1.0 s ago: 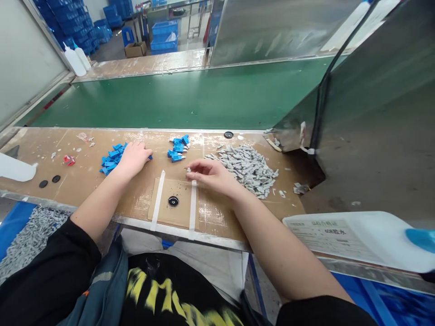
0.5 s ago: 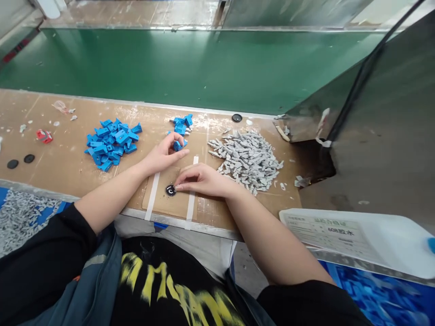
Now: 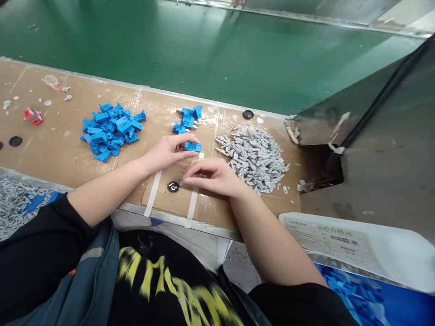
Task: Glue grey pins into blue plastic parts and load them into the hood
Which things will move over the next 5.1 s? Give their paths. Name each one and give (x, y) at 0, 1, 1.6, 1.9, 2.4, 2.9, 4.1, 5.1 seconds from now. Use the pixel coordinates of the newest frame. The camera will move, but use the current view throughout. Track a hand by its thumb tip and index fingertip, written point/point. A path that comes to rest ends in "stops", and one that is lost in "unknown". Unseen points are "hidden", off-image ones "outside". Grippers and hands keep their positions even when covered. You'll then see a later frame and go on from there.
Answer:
blue plastic part: (193, 147) (188, 149) (183, 135) (183, 135) (183, 135) hidden hidden hidden
grey pin: (182, 183) (198, 149) (191, 135) (192, 135) (192, 135) hidden hidden hidden
blue plastic part: hidden hidden hidden hidden (159, 104) (191, 140) (192, 149) (191, 150)
grey pin: hidden hidden hidden (218, 139) (218, 135) (186, 182) (199, 149) (196, 150)
left hand: (198, 154)/(198, 147) (191, 154)/(191, 148) (180, 139)/(185, 120) (172, 130)/(172, 120) (162, 114)/(164, 104) (194, 134)/(188, 140) (195, 137)/(186, 153) (193, 140)/(184, 151)
right hand: (188, 180)/(187, 180) (200, 150)/(195, 153) (222, 138)/(222, 137) (219, 140)/(220, 138) (217, 137)/(215, 139) (189, 184)/(180, 183) (200, 147)/(195, 148) (201, 150)/(196, 149)

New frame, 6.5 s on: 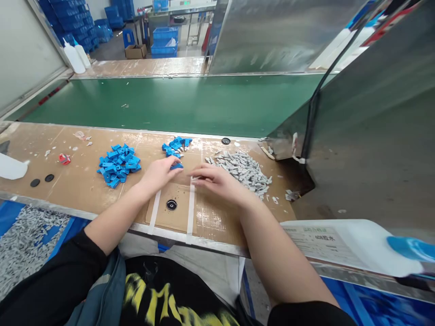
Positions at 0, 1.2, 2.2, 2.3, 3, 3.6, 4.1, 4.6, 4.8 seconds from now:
blue plastic part: (177, 167) (180, 171) (182, 175) (182, 175) (182, 175) (177, 164) stops
grey pin: (192, 179) (189, 177) (189, 175) (188, 175) (188, 175) (182, 166) stops
blue plastic part: hidden hidden hidden hidden hidden hidden (137, 164) (158, 168) (162, 166)
grey pin: hidden hidden hidden hidden hidden hidden hidden (183, 189) (175, 201)
left hand: (179, 169)/(177, 164) (187, 173)/(184, 170) (184, 179)/(182, 175) (184, 179)/(182, 175) (184, 178)/(182, 175) (175, 169)/(176, 157) (137, 166)/(134, 165) (154, 172)/(155, 167) (157, 169)/(160, 164)
right hand: (193, 182)/(188, 181) (191, 174)/(194, 176) (190, 177)/(189, 178) (190, 176)/(188, 178) (189, 175)/(188, 179) (207, 163)/(204, 166) (205, 163)/(199, 159) (180, 192)/(182, 189) (176, 202)/(175, 202)

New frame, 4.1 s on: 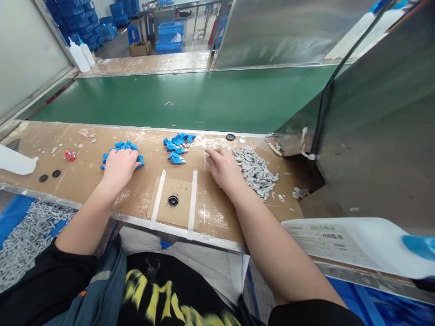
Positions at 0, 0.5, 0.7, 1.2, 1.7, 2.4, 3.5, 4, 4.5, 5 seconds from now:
blue plastic part: (139, 159) (161, 164) (164, 162) (178, 159) (183, 164) (185, 160) (181, 149) hidden hidden hidden
grey pin: hidden (184, 185) (177, 197) (179, 195) (194, 163) (193, 160) (186, 154) hidden hidden hidden
left hand: (139, 162)/(136, 160) (157, 168)/(157, 163) (160, 165)/(162, 160) (186, 157)/(183, 155) (185, 154)/(190, 159) (192, 155)/(191, 154) (189, 147)/(188, 140) unknown
right hand: (208, 159)/(202, 155) (181, 187)/(184, 184) (178, 197)/(176, 197) (180, 193)/(180, 194) (198, 159)/(198, 165) (195, 156)/(194, 162) (209, 152)/(214, 151) (220, 148)/(216, 148) (218, 145)/(214, 144) (185, 183)/(180, 180)

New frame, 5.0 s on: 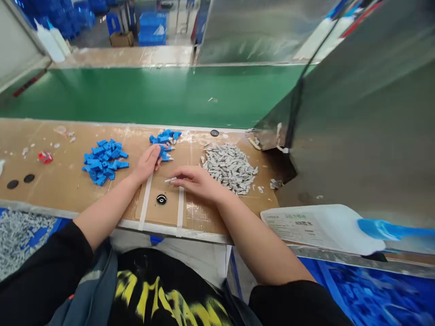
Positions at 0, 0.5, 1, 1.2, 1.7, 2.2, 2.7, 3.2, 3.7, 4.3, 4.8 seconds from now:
blue plastic part: (160, 154) (160, 157) (170, 167) (171, 168) (170, 168) (165, 160) (162, 161) hidden hidden hidden hidden
grey pin: (169, 181) (161, 203) (181, 166) (179, 168) (177, 168) (170, 162) (170, 162) hidden hidden hidden hidden
blue plastic part: hidden hidden hidden hidden hidden hidden (123, 168) (168, 161) (170, 166) (169, 165) (169, 169)
grey pin: hidden hidden hidden hidden hidden hidden (184, 163) (161, 201) (182, 164) (176, 165) (176, 169)
left hand: (162, 147)/(166, 153) (171, 155)/(170, 154) (178, 172)/(178, 168) (178, 173)/(178, 169) (174, 173)/(174, 168) (166, 155)/(163, 148) (125, 172)/(122, 167) (170, 164)/(171, 159) (174, 171)/(175, 164) (171, 168)/(172, 164) (172, 173)/(171, 169)
right hand: (172, 183)/(166, 180) (168, 204)/(163, 207) (186, 161)/(192, 175) (180, 165)/(183, 173) (179, 171)/(180, 174) (204, 158)/(207, 160) (183, 166)/(181, 162) (163, 202)/(165, 203) (185, 158)/(190, 164) (177, 166)/(177, 168) (178, 169)/(176, 173)

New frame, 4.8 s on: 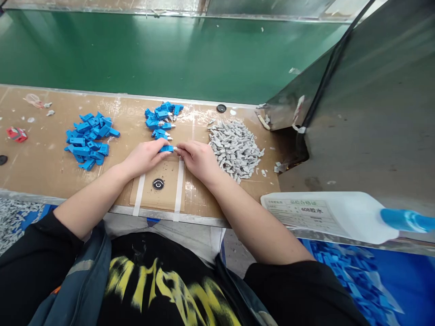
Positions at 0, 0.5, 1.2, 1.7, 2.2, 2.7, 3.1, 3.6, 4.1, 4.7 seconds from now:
blue plastic part: (167, 149) (167, 147) (159, 141) (159, 141) hidden hidden hidden hidden hidden hidden
grey pin: (175, 149) (176, 147) (167, 140) (167, 140) hidden hidden hidden hidden hidden hidden
blue plastic part: hidden hidden hidden (107, 150) (158, 127) (161, 132) (163, 133) (171, 144) (174, 148) (168, 152)
grey pin: hidden hidden hidden (200, 129) (170, 158) (167, 167) (162, 184) (186, 149) (182, 147) (175, 153)
left hand: (169, 153)/(169, 149) (170, 152)/(169, 146) (133, 150)/(128, 143) (111, 155)/(109, 146) (162, 132)/(163, 122) (166, 136)/(167, 127) (167, 137)/(168, 128) (173, 149)/(177, 141) (175, 154)/(178, 147) (168, 156)/(168, 151)
right hand: (176, 149)/(174, 154) (177, 148)/(175, 151) (207, 135)/(202, 135) (206, 124)/(202, 120) (172, 162)/(170, 158) (170, 165)/(169, 166) (164, 185)/(163, 185) (187, 140)/(191, 153) (181, 140)/(187, 152) (176, 156)/(179, 158)

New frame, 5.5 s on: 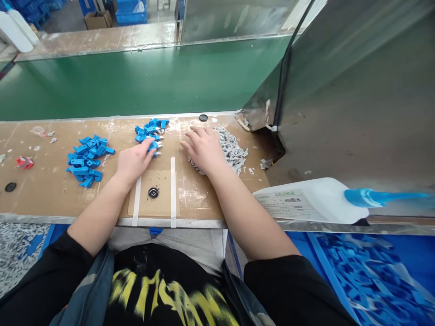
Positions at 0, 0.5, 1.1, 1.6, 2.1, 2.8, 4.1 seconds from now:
blue plastic part: hidden hidden hidden hidden (105, 151) (155, 152) (158, 163)
grey pin: hidden hidden hidden (177, 151) (159, 163) (154, 194) (167, 162)
left hand: (155, 152)/(153, 141) (147, 149)/(147, 144) (161, 164)/(169, 152) (149, 150)/(159, 146) (102, 156)/(103, 146) (163, 154)/(161, 149) (161, 167)/(161, 163)
right hand: (181, 143)/(183, 138) (185, 143)/(186, 140) (186, 147)/(186, 149) (176, 146)/(177, 152) (161, 166)/(158, 167) (157, 195)/(152, 198) (168, 163)/(169, 165)

